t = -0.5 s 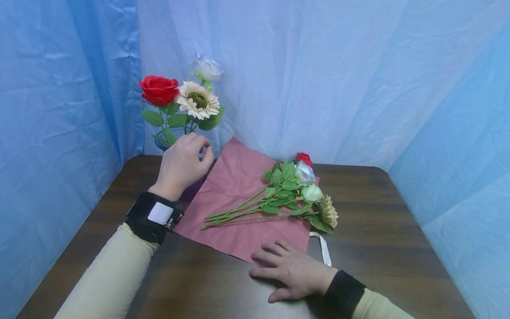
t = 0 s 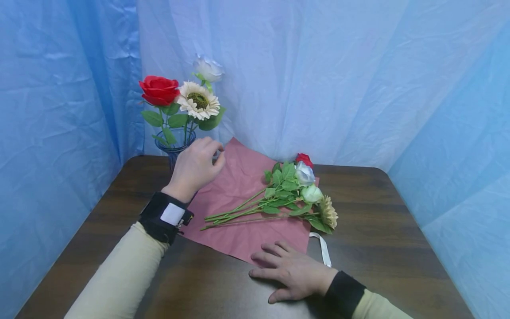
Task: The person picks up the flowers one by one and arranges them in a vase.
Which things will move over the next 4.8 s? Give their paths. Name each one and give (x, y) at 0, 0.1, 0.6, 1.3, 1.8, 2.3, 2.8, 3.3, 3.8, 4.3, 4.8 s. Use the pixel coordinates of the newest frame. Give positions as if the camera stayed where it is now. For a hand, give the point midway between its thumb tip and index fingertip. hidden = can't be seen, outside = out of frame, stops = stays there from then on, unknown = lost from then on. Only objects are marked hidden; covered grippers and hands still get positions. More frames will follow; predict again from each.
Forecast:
cream sunflower: (322, 214) (322, 214) (322, 214) (322, 214) (322, 214) (322, 214) (322, 214) (322, 214) (322, 214) (325, 214) (335, 216)
left hand: (220, 153) (223, 154) (238, 162) (252, 175) (261, 188) (269, 197) (276, 206) (280, 213) (282, 216) stops

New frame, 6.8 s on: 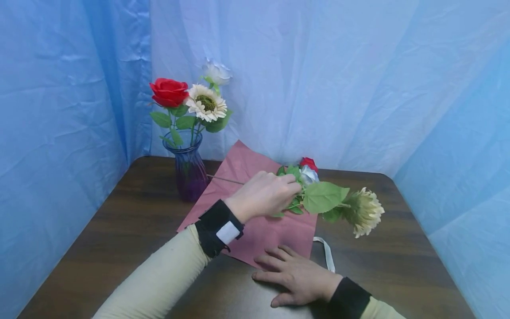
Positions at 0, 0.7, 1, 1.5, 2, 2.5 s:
cream sunflower: (350, 207) (347, 197) (344, 188) (337, 177) (324, 156) (298, 134)
left hand: (290, 193) (283, 182) (278, 173) (273, 164) (263, 151) (244, 138)

